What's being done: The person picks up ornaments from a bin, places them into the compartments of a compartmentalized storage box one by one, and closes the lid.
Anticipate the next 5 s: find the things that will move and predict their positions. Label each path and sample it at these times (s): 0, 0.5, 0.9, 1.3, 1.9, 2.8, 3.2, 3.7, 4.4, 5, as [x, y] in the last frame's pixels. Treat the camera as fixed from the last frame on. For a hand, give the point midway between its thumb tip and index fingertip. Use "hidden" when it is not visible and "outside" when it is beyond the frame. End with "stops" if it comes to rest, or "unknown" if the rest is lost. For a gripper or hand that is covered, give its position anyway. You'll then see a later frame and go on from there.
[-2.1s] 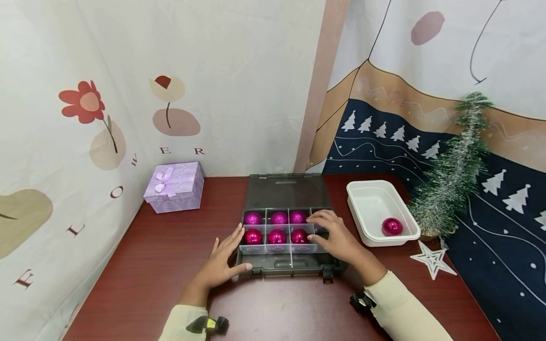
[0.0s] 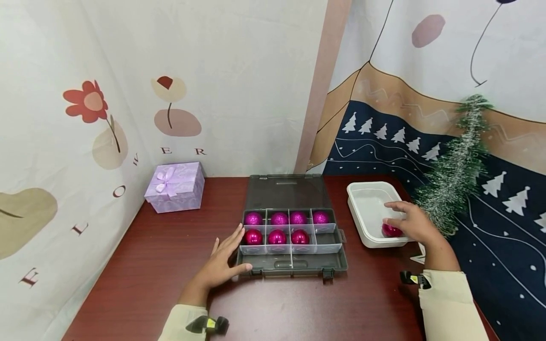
shiny magenta ball ornament: [391, 228] [388, 228] [387, 228] [385, 227] [384, 226] [381, 212] [381, 207] [374, 206] [354, 211] [338, 219]
right hand: [378, 213] [374, 219] [375, 221] [376, 221] [374, 224] [371, 211] [367, 210] [364, 205] [345, 211] [332, 220]

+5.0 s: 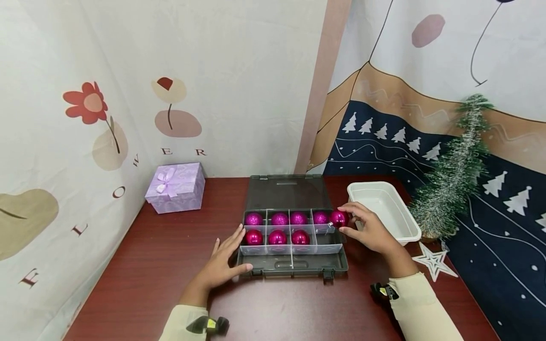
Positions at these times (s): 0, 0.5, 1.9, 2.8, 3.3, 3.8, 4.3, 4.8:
shiny magenta ball ornament: [339, 219] [334, 224] [327, 234] [324, 237] stops
right hand: [332, 220] [326, 227] [320, 236] [318, 221] [320, 213] stops

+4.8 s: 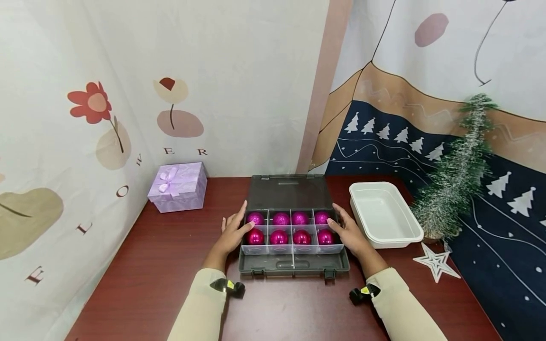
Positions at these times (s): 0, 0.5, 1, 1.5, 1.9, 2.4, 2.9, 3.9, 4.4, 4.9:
translucent gray storage box lid: [289, 191] [289, 191] [289, 180] [291, 188] [291, 188] [291, 188] [292, 192] [293, 206] [293, 214] [294, 224]
left hand: [241, 212] [241, 212] [241, 211] [240, 213] [240, 211] [240, 207] [239, 201] [234, 220] [233, 230] [233, 242]
right hand: [323, 212] [324, 212] [326, 211] [327, 210] [327, 208] [326, 201] [330, 195] [339, 211] [343, 222] [344, 237]

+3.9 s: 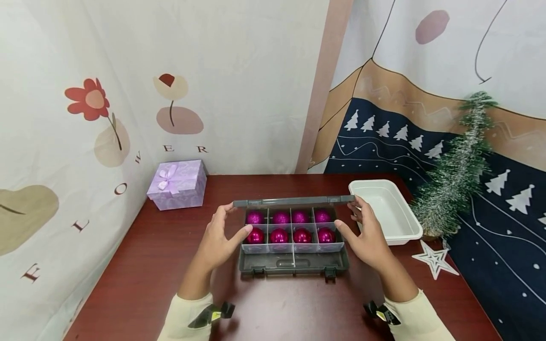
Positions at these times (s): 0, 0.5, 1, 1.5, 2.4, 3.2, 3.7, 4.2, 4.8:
translucent gray storage box lid: [293, 204] [293, 211] [294, 222] [294, 229] [293, 234] stops
left hand: [234, 217] [233, 228] [233, 239] [240, 250] [244, 261] [246, 267] stops
right hand: [338, 208] [343, 220] [344, 235] [341, 249] [338, 262] [333, 271] stops

